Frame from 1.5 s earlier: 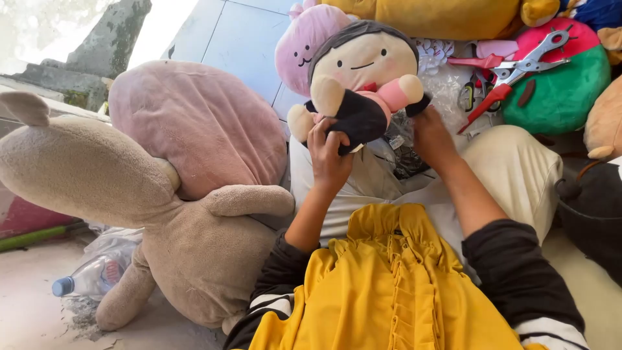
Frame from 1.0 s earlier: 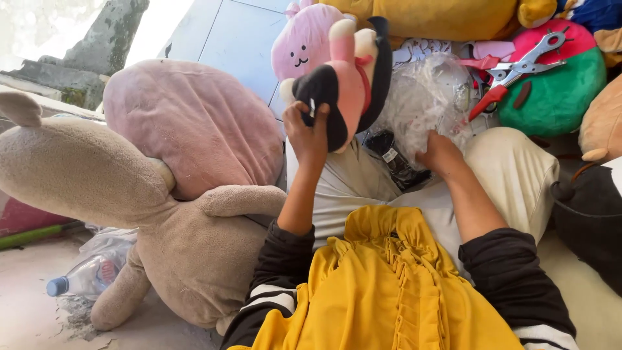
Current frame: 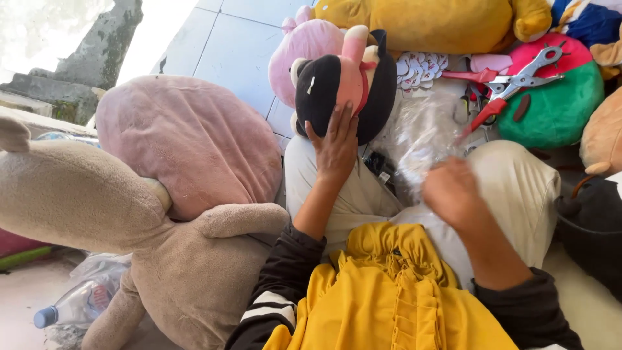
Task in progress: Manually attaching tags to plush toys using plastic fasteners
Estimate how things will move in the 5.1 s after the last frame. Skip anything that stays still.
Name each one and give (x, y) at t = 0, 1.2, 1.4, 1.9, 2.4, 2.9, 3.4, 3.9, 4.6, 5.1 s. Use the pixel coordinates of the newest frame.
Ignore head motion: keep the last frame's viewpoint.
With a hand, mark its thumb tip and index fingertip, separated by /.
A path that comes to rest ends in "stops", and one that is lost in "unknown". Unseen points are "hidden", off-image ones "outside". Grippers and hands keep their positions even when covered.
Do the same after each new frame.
large clear plastic bag of tags: (428, 136) (425, 174) (448, 146) (577, 30) (556, 38) (576, 47) (586, 49) (568, 58) (544, 71) (544, 71)
right hand: (431, 182)/(439, 178) (406, 163)/(417, 161) (447, 129)/(452, 128) (596, 17)/(619, 0) (578, 38)/(611, 30) (482, 60)/(501, 25) (596, 68)/(603, 59) unknown

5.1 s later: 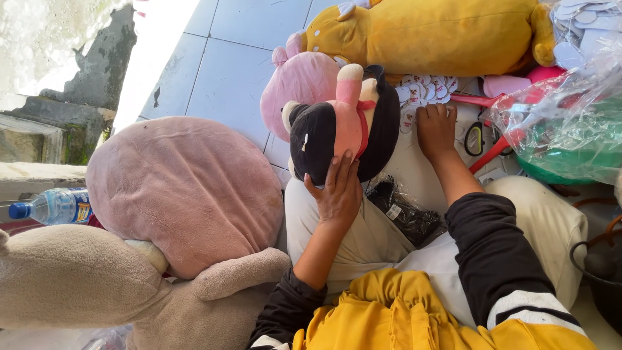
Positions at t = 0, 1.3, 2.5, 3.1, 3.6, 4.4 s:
black-haired plush doll in pink shirt: (344, 125) (344, 125) (376, 139) (356, 141) stops
small white printed tag: hidden (431, 113) (436, 190) (430, 184) (426, 208) (409, 210)
left hand: (354, 175)/(358, 157) (353, 174)/(358, 156) (322, 161)/(298, 150) (352, 156)/(322, 139) (418, 218)/(415, 197) (402, 207)/(403, 207)
right hand: (419, 119)/(421, 110) (430, 118)/(432, 110) (446, 189)/(448, 184) (443, 183)/(443, 178) (439, 212)/(446, 204) (418, 220)/(419, 213)

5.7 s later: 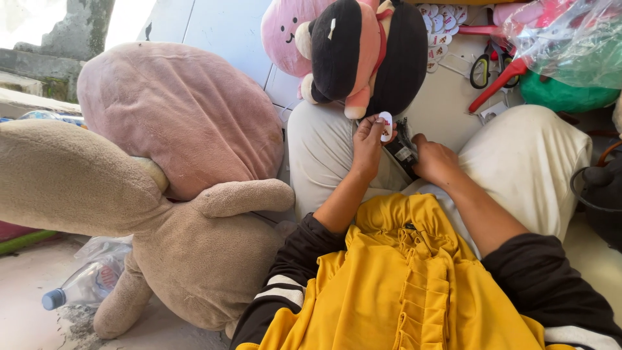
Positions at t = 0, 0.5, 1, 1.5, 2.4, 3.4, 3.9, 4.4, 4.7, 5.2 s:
small white printed tag: (385, 126) (399, 132) (405, 140) (416, 148) (417, 148) (414, 145) (419, 150) (419, 152) (414, 146) (418, 151)
small bag of black fasteners: (402, 151) (407, 143) (401, 131) (413, 134) (416, 134) (412, 131) (419, 135) (421, 135) (414, 132) (421, 134)
left hand: (380, 119)/(384, 117) (392, 123)/(394, 119) (404, 133)/(406, 129) (416, 141)/(419, 138) (418, 141)/(421, 140) (414, 139)/(416, 140) (419, 146)/(420, 145) (420, 146)/(423, 146) (414, 138)/(418, 140) (419, 144)/(421, 141)
right hand: (421, 165)/(418, 141) (421, 156)/(425, 150) (406, 162)/(414, 153) (449, 118)/(456, 112) (452, 117)/(459, 117) (512, 110)/(509, 113) (510, 111)/(509, 113) (491, 112)/(500, 110) (465, 127)/(463, 110) (458, 120)/(472, 108)

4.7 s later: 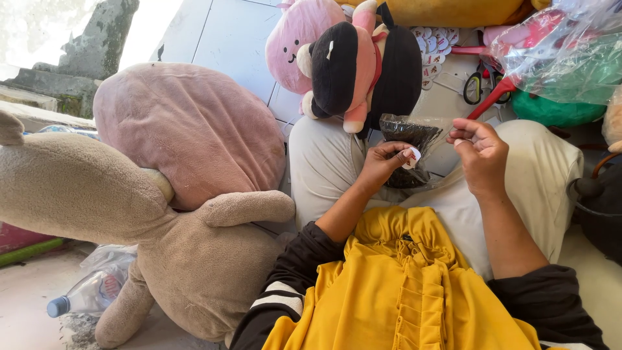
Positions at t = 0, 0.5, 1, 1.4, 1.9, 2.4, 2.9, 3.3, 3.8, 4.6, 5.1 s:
thin black plastic fastener: hidden hidden hidden hidden hidden hidden hidden (446, 138) (448, 135) (467, 133) (459, 128)
right hand: (459, 139)/(456, 123) (452, 133)/(465, 122) (448, 135)/(469, 121) (453, 131)/(458, 127) (447, 133)/(452, 131) (450, 132)/(455, 126) (447, 131)/(453, 130) (459, 130)/(461, 122) (457, 131)/(460, 128) (506, 131)/(510, 130) (467, 130)/(474, 118)

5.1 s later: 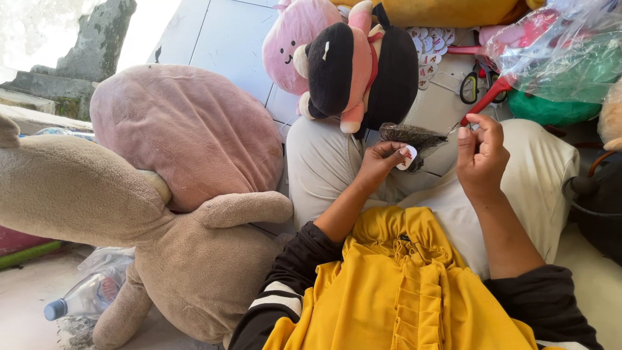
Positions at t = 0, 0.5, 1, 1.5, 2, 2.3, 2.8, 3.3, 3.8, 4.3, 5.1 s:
small white printed tag: (406, 157) (406, 157) (402, 154) (400, 153) (395, 145) (395, 152) (418, 142) (427, 158) (434, 163) (439, 165) (426, 167)
small bag of black fasteners: (410, 144) (410, 145) (408, 145) (405, 144) (392, 135) (392, 135) (399, 128) stops
thin black plastic fastener: (457, 127) (459, 138) (458, 132) (448, 134) (459, 127) (451, 127) (447, 147) (438, 154) (451, 150) (459, 149) (443, 151)
left hand: (407, 151)/(410, 150) (406, 147)/(408, 146) (401, 145)/(403, 143) (400, 144)/(402, 143) (391, 138)/(395, 136) (390, 144)/(393, 143) (412, 136)/(409, 124) (423, 153)/(421, 142) (430, 165)/(419, 141) (440, 184)/(431, 161) (427, 162)/(426, 157)
right hand: (465, 129)/(471, 117) (453, 127)/(454, 128) (447, 130)/(448, 128) (444, 134)/(444, 124) (451, 124)/(443, 126) (451, 127)/(438, 134) (440, 155)/(448, 140) (439, 156)/(443, 150) (448, 157)/(449, 155) (458, 155)/(455, 159) (444, 155)/(445, 158)

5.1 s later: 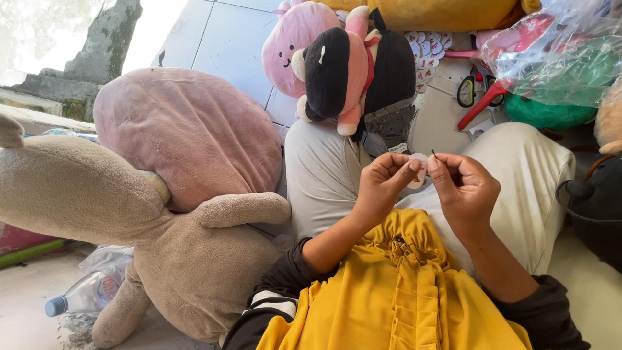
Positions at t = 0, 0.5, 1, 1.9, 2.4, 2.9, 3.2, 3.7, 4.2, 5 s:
thin black plastic fastener: (433, 155) (426, 164) (426, 166) (424, 168) (424, 169) (423, 170) (421, 171) (421, 171) (423, 169) (422, 165)
right hand: (434, 159)/(436, 161) (433, 168)/(434, 169) (431, 170)/(434, 174) (428, 172)/(431, 176) (429, 172)/(429, 177) (430, 173)/(430, 178) (428, 173)/(428, 179) (429, 172)/(428, 179) (431, 170)/(430, 179) (426, 170)/(428, 168)

